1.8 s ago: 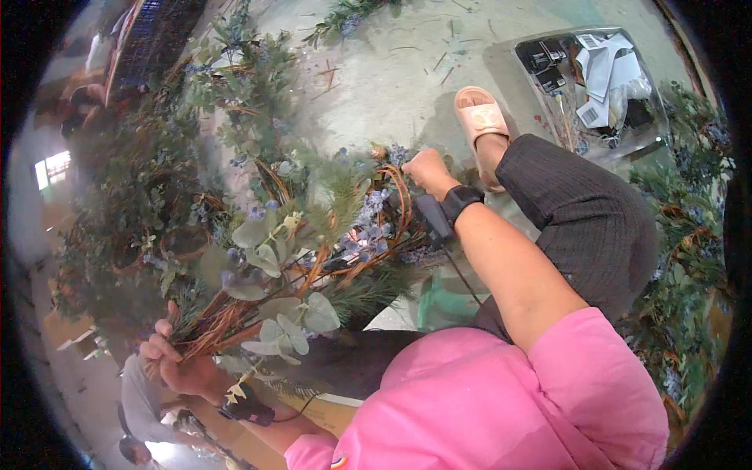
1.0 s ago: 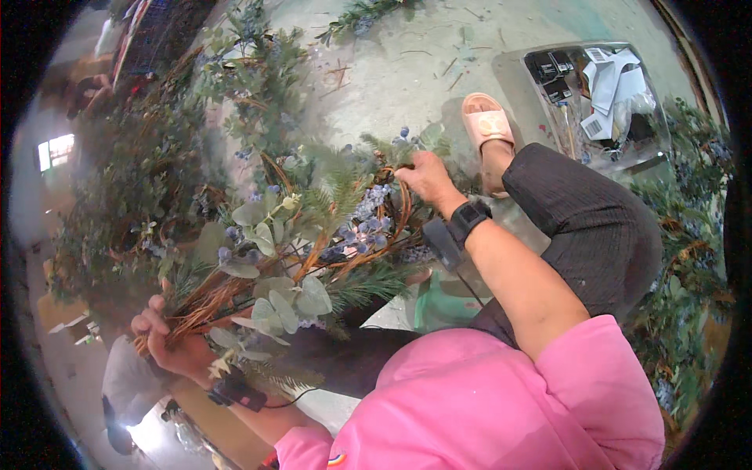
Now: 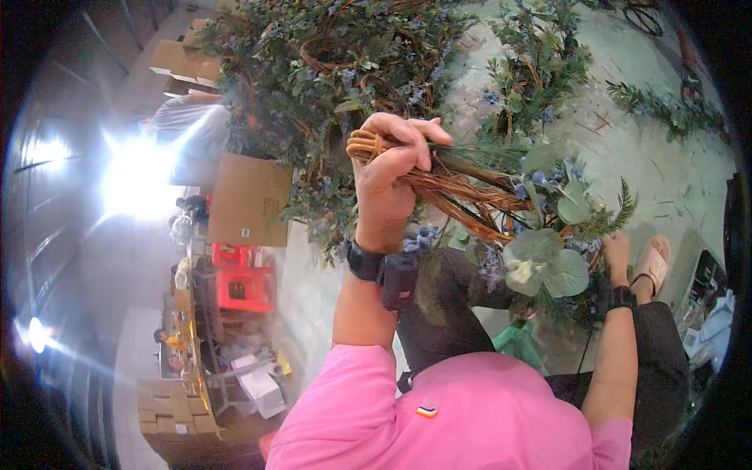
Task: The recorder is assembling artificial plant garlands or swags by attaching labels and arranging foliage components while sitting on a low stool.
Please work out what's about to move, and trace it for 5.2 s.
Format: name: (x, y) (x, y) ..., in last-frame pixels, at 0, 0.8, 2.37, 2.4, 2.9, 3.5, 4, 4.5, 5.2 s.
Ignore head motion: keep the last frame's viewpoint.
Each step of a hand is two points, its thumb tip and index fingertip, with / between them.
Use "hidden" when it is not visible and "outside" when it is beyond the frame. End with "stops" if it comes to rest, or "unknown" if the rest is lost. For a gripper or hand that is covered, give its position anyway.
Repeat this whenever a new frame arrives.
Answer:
teardrop twig swag with greenery and blue berries: (523, 223) (533, 213) (536, 174) (536, 175) (541, 175) (536, 166) (532, 181) (529, 198) (549, 203)
left hand: (408, 153)/(407, 135) (405, 147)/(399, 106) (357, 148)/(357, 103) (357, 147)/(357, 103) (365, 144)/(364, 100) (348, 142)/(344, 101) (340, 170)/(345, 136) (335, 162)/(347, 167) (353, 191)/(371, 191)
right hand: (605, 235)/(609, 244) (607, 244)/(608, 249) (586, 192)/(587, 188) (585, 196)/(586, 193) (582, 207)/(585, 202) (588, 193)/(586, 183) (586, 199)/(583, 197) (575, 202)/(577, 195) (606, 178)/(600, 180)

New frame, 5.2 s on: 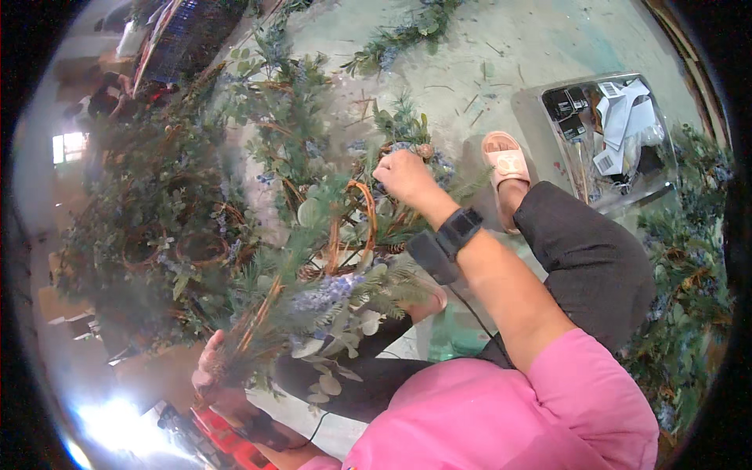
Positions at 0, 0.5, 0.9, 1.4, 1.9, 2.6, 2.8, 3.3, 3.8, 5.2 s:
teardrop twig swag with greenery and blue berries: (329, 264) (329, 261) (328, 258) (331, 263) (328, 288) (287, 327) (283, 318) (304, 289) (291, 314) (317, 320)
left hand: (204, 389)/(210, 382) (211, 409)/(229, 394) (202, 390)/(206, 377) (204, 392)/(207, 382) (222, 409)/(232, 395) (242, 370)/(216, 365) (237, 370)/(217, 362) (235, 332)/(199, 328) (246, 325)/(198, 319) (274, 348)/(218, 342)
right hand: (376, 172)/(376, 175) (376, 179)/(390, 181) (372, 177)/(385, 178) (375, 179)/(386, 172) (361, 242)/(345, 233) (312, 310)/(310, 312) (325, 327)/(317, 319) (325, 352)/(325, 336) (278, 302)/(280, 294) (310, 290)/(318, 285)

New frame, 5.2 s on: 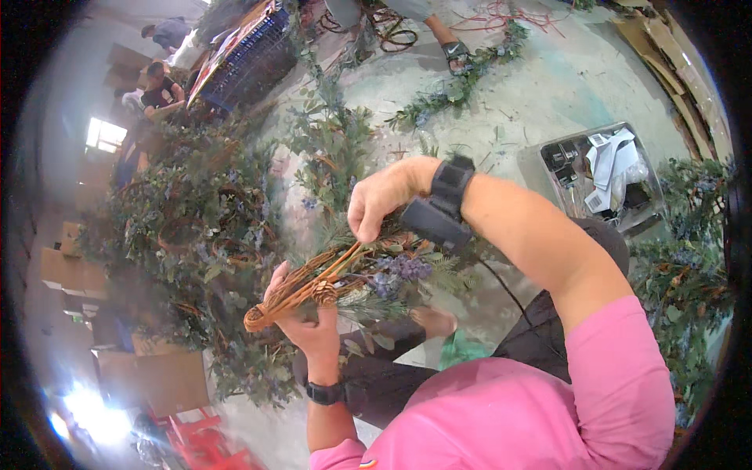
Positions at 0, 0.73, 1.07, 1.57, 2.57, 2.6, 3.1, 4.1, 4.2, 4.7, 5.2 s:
teardrop twig swag with greenery and blue berries: (370, 268) (377, 253) (377, 246) (376, 259) (374, 256) (374, 255) (355, 228) (372, 247) stops
left hand: (327, 291)/(281, 275) (274, 316)/(259, 298) (246, 305)/(246, 290) (253, 324)/(253, 312) (237, 333)/(241, 322) (238, 334)/(242, 322) (201, 359)/(203, 366) (232, 333)/(228, 336) (237, 339)/(231, 339) (242, 344)/(233, 340) (254, 345)/(244, 345)
right hand: (370, 243)/(375, 243) (461, 184)/(462, 189) (449, 189)/(447, 193) (403, 208)/(410, 209) (468, 211)/(469, 211) (464, 209)/(466, 212) (473, 192)/(457, 206) (488, 190)/(488, 192) (471, 186)/(470, 187) (443, 224)/(438, 222) (424, 207)/(423, 205)

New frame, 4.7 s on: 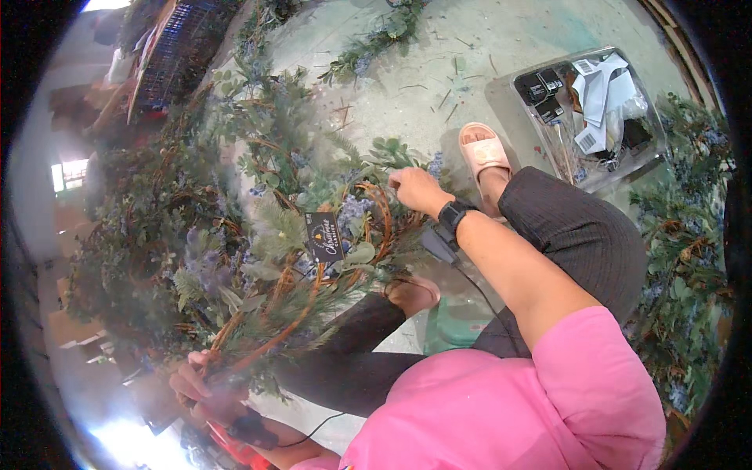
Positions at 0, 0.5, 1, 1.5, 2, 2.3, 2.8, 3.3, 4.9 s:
teardrop twig swag with greenery and blue berries: (311, 256) (317, 258) (315, 261) (311, 254) (309, 259) (308, 250) (280, 245) (308, 220) hidden
left hand: (207, 405)/(202, 398) (216, 405)/(212, 402) (208, 396)/(203, 393) (210, 392)/(202, 389) (208, 391)/(201, 385) (206, 392)/(198, 383) (206, 337)/(206, 335) (168, 354)/(166, 338) (215, 276)/(219, 261)
right hand: (403, 191)/(398, 188) (375, 177)/(375, 173) (380, 175)/(385, 171) (333, 235)/(333, 233) (319, 250)/(330, 243) (319, 228)/(330, 233) (334, 214)/(337, 229) (340, 180)/(350, 184) unknown

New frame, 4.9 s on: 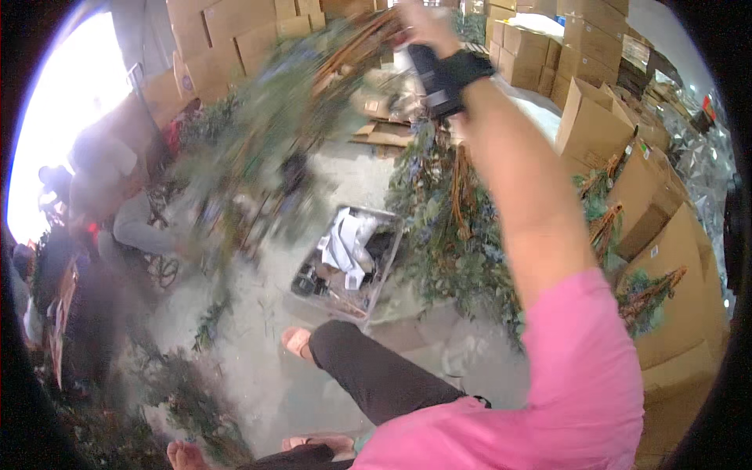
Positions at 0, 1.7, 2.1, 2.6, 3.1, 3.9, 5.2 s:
teardrop twig swag with greenery and blue berries: (276, 135) (466, 233) stops
teardrop twig swag with greenery and blue berries: (188, 399) (188, 399) (188, 399) (190, 412) (140, 379) (201, 400) (205, 407)
left hand: (174, 450)/(174, 442) outside outside (264, 467)/outside (125, 415)/(125, 426) (92, 344)/(88, 363) (107, 390)/(96, 380)
right hand: (389, 3)/(388, 12) (435, 121)/(431, 115) (336, 237)/(337, 234) (381, 255)/(387, 254) (396, 276)/(399, 277) (401, 298)/(406, 297) (367, 287)/(367, 291)

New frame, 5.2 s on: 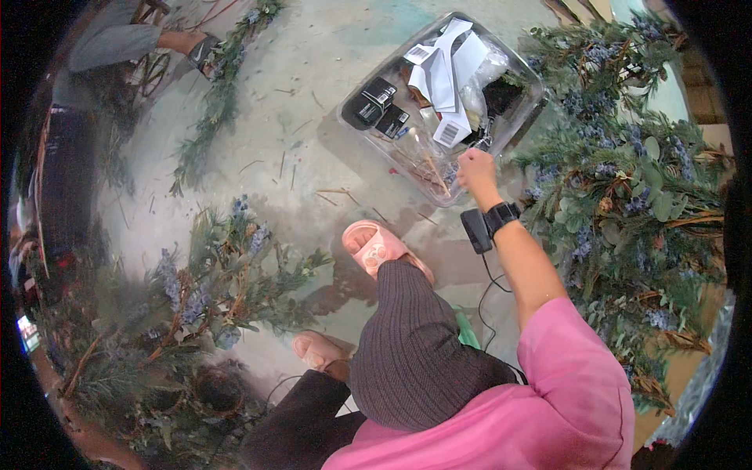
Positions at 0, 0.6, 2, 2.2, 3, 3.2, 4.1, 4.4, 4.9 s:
teardrop twig swag with greenery and blue berries: (182, 305) (166, 307) stops
black card label: (391, 121) (391, 121) (389, 132) (403, 123) outside outside outside outside outside
thin tag string: (454, 174) hidden hidden (308, 292) (242, 460) (237, 458) (216, 446) (208, 444) (215, 432)
left hand: (76, 406)/(61, 394) (331, 251)/(331, 230) (309, 305)/(310, 311) (302, 296)/(304, 302) (232, 464)/(236, 460) (253, 462)/(262, 458) (231, 431)/(208, 431) (228, 432)/(212, 436) (233, 425)/(217, 429)
right hand: (462, 157)/(458, 162) (398, 214)/(399, 216) (404, 130)/(413, 126) (418, 123)/(422, 124) (276, 454)/(278, 440) (255, 457)/(256, 448) (225, 447)/(227, 444) (218, 445)/(221, 440) (217, 443)/(218, 438)

